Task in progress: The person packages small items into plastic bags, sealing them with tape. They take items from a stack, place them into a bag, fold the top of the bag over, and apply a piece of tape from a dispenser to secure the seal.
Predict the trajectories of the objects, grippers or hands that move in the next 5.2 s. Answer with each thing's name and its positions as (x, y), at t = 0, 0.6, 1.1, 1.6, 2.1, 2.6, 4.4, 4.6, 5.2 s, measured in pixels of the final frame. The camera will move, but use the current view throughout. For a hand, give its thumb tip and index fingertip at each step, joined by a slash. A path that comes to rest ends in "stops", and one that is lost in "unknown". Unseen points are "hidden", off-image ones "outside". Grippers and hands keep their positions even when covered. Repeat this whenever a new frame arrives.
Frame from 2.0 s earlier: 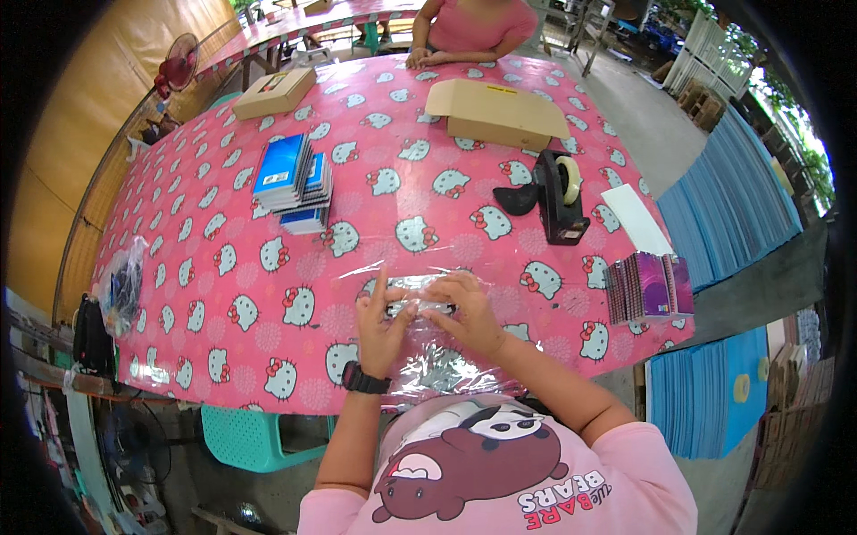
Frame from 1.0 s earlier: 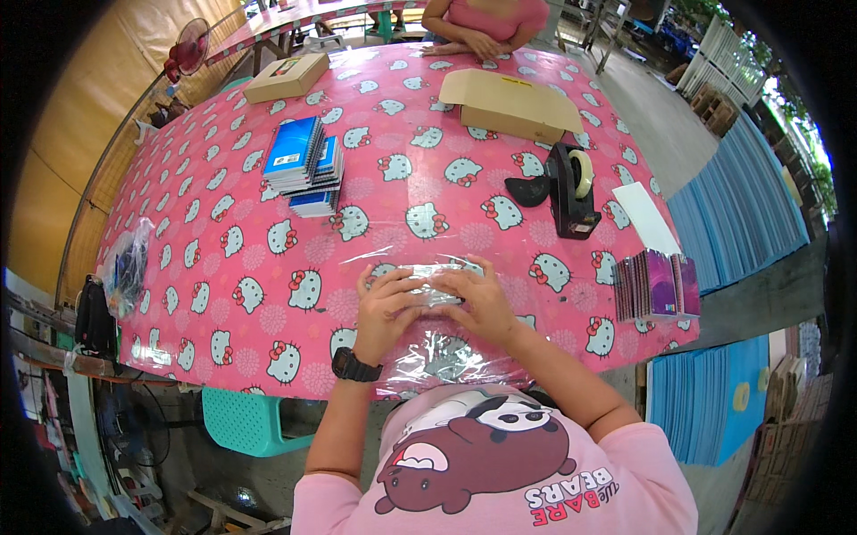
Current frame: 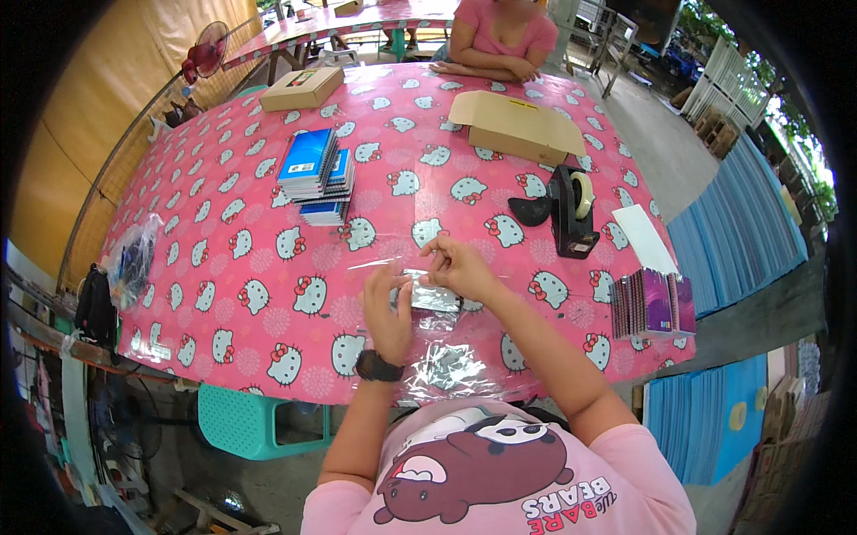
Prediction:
plastic-wrapped bundle of purple spiral notebooks: (431, 296) (428, 298) (426, 297) (432, 297) (430, 300) (456, 278) (454, 286) (462, 286) (451, 292)
left hand: (415, 296)/(384, 262) (447, 341)/(435, 292) (447, 340)/(435, 293) (447, 341)/(439, 291) (446, 343)/(429, 289) (448, 305)/(447, 245) (434, 248)/(433, 224) (454, 291)/(459, 278) (417, 318)/(421, 286)
right hand: (422, 282)/(423, 257) (564, 231)/(575, 218) (592, 241)/(603, 235) (435, 260)/(423, 239) (426, 286)/(417, 266) (497, 301)/(501, 282) (495, 236)/(493, 213) (507, 267)/(506, 246) (464, 302)/(460, 270)

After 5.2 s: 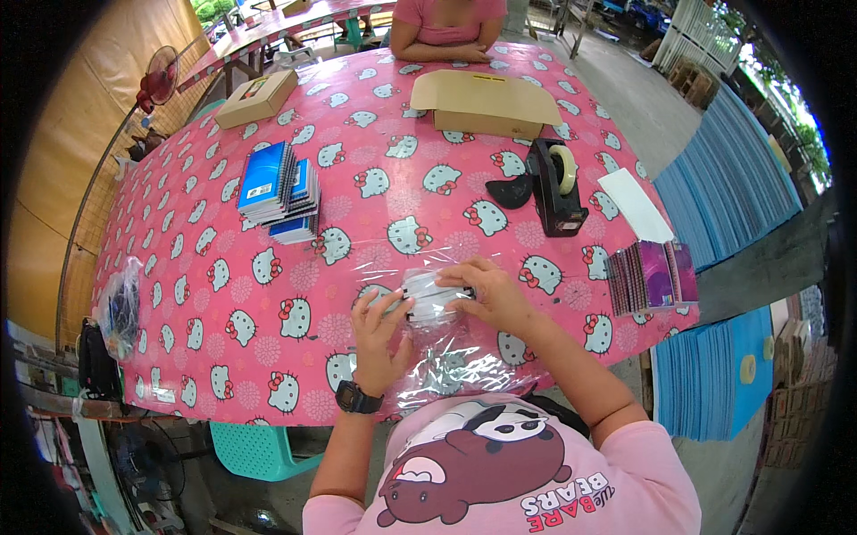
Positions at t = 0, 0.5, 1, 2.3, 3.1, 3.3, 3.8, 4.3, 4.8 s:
left hand: (404, 331)/(403, 298) (411, 264)/(425, 241) (357, 281)/(358, 268) (417, 348)/(446, 302) (415, 347)/(445, 299) (416, 349)/(446, 299) (413, 310)/(402, 261) (423, 286)/(421, 269) (421, 311)/(403, 239)
right hand: (451, 307)/(442, 274) (451, 310)/(445, 287) (450, 311)/(442, 280) (573, 202)/(587, 188) (504, 233)/(512, 228) (432, 280)/(443, 258) (472, 285)/(476, 236) (435, 263)/(425, 225) (441, 292)/(431, 265)

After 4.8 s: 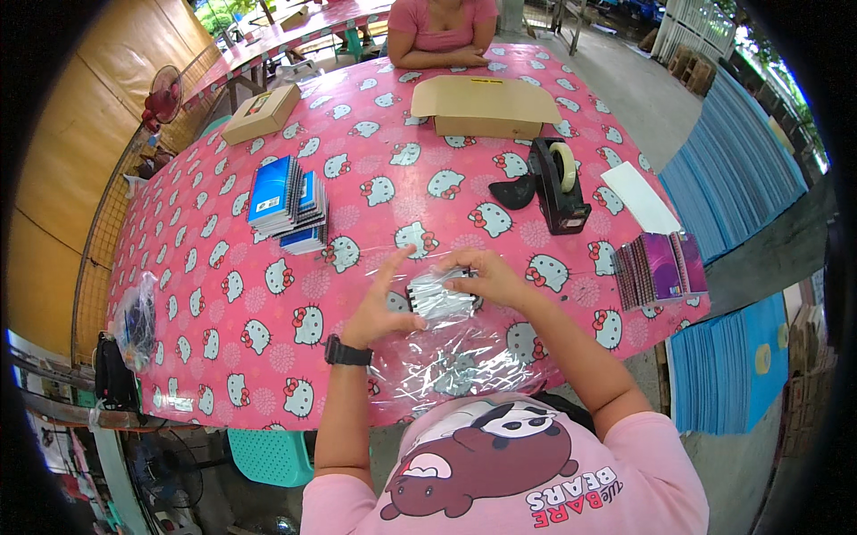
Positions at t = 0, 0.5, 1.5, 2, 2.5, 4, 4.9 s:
left hand: (428, 313)/(407, 244) (442, 318)/(444, 288) (444, 315)/(425, 260) (436, 295)/(412, 257) (427, 283)/(379, 247) (466, 340)/(456, 293) (457, 347)/(462, 285)
right hand: (448, 295)/(437, 269) (456, 317)/(452, 293) (450, 298)/(453, 264) (450, 309)/(459, 270) (440, 286)/(443, 253) (552, 234)/(556, 227) (447, 274)/(426, 254)

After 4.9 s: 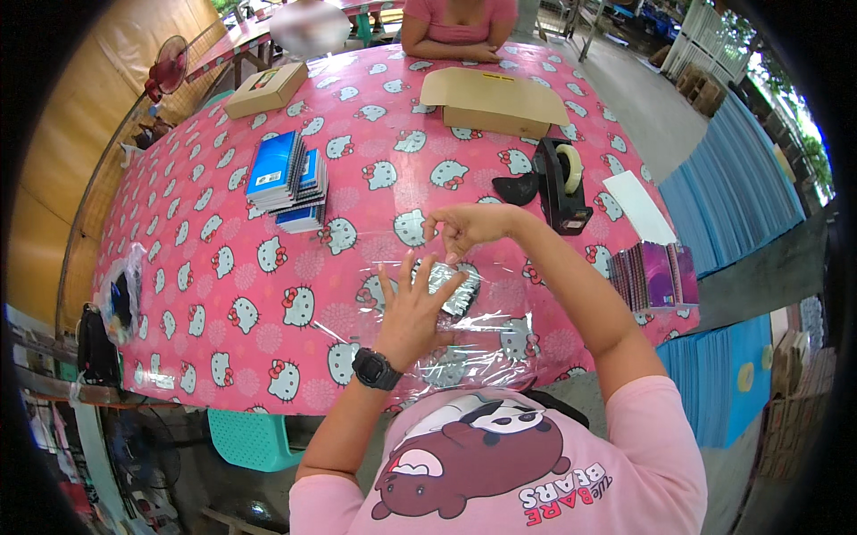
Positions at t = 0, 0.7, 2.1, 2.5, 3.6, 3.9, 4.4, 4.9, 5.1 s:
plastic-wrapped bundle of purple spiral notebooks: (443, 286) (517, 284) (692, 271) stops
bundle of blue spiral notebooks: (273, 166) (273, 166) (273, 166) (273, 166) (272, 173) (398, 217) (436, 299) (418, 273) (425, 299)
clear plastic wrapping sheet: (453, 337) (453, 337) (443, 327) (433, 293) (447, 306) stops
left hand: (452, 338)/(463, 276) (495, 281)/(464, 219) (377, 330)/(348, 309) (371, 284)/(339, 264) (266, 185)/(264, 192) (369, 250)/(348, 227) (443, 329)/(411, 277) (418, 276)/(414, 265) (424, 297)/(410, 295)
right hand: (449, 264)/(428, 242) (507, 309)/(527, 257) (500, 306)/(507, 272) (496, 244)/(493, 217) (463, 254)/(459, 231) (420, 246)/(428, 203) (445, 325)/(443, 271) (473, 285)/(477, 245) (481, 269)/(490, 240)

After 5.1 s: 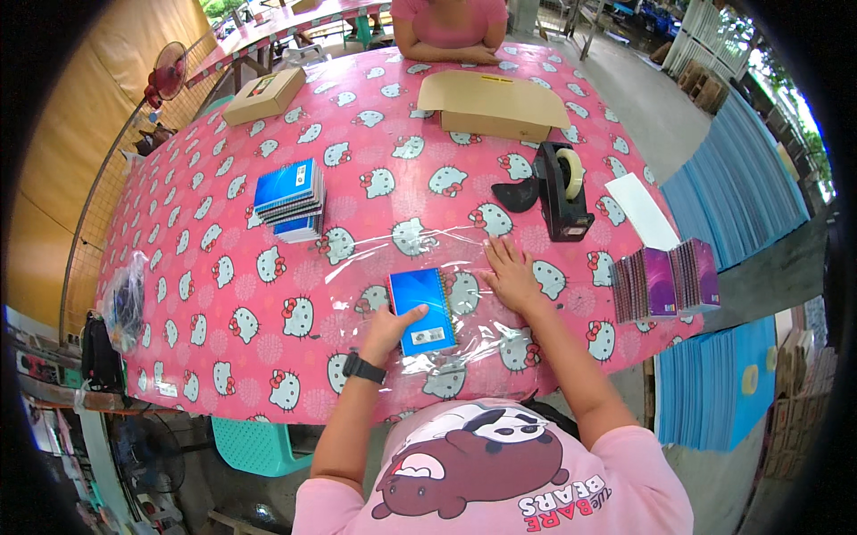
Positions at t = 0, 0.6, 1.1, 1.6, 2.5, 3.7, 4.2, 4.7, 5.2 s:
clear plastic wrapping sheet: (445, 314) (435, 308) (434, 313) (427, 319) (428, 322) (428, 322) (428, 322) (413, 329) (422, 324)
left hand: (421, 308)/(408, 305) (420, 296)/(411, 298) (422, 307)/(385, 307) (419, 309)/(397, 292) (395, 310)/(396, 301) (409, 307)/(402, 298) (406, 311)/(400, 301) (358, 328)/(331, 318) (438, 339)/(430, 310)
right hand: (480, 278)/(488, 248) (493, 278)/(499, 256) (489, 302)/(489, 268) (439, 352)/(427, 323) (432, 314)/(449, 265) (444, 324)/(448, 270) (439, 324)/(433, 281) (441, 321)/(433, 280) (418, 309)/(417, 274)

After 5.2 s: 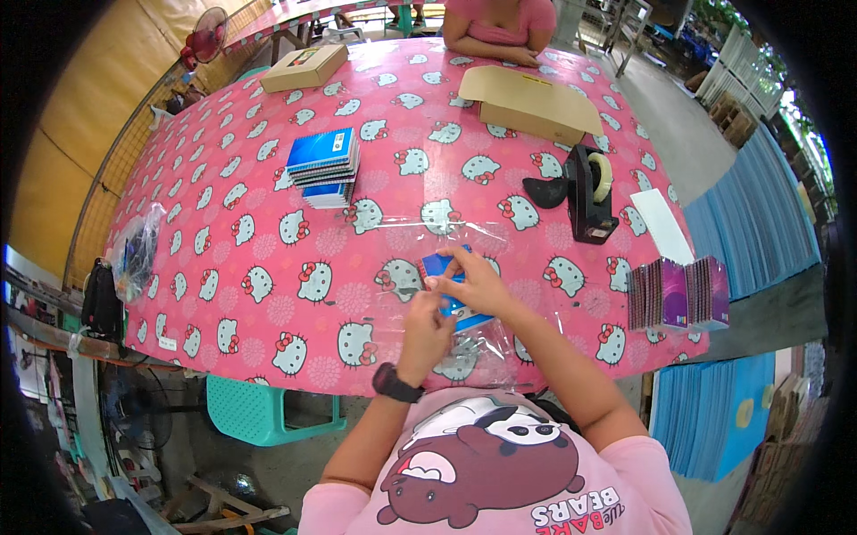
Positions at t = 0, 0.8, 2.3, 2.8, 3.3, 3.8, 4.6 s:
clear plastic wrapping sheet: (442, 297) (448, 284) (455, 287) (452, 292) (466, 295) (463, 296) (458, 297)
left hand: (454, 318)/(450, 288) (436, 305)/(429, 281) (446, 324)/(438, 289) (459, 311)/(451, 270) (461, 308)/(453, 261) unknown
right hand: (437, 285)/(440, 251) (451, 291)/(443, 258) (452, 328)/(447, 253) (451, 330)/(453, 254) (559, 243)/(580, 211) (609, 228)/(621, 220) (483, 294)/(502, 258)

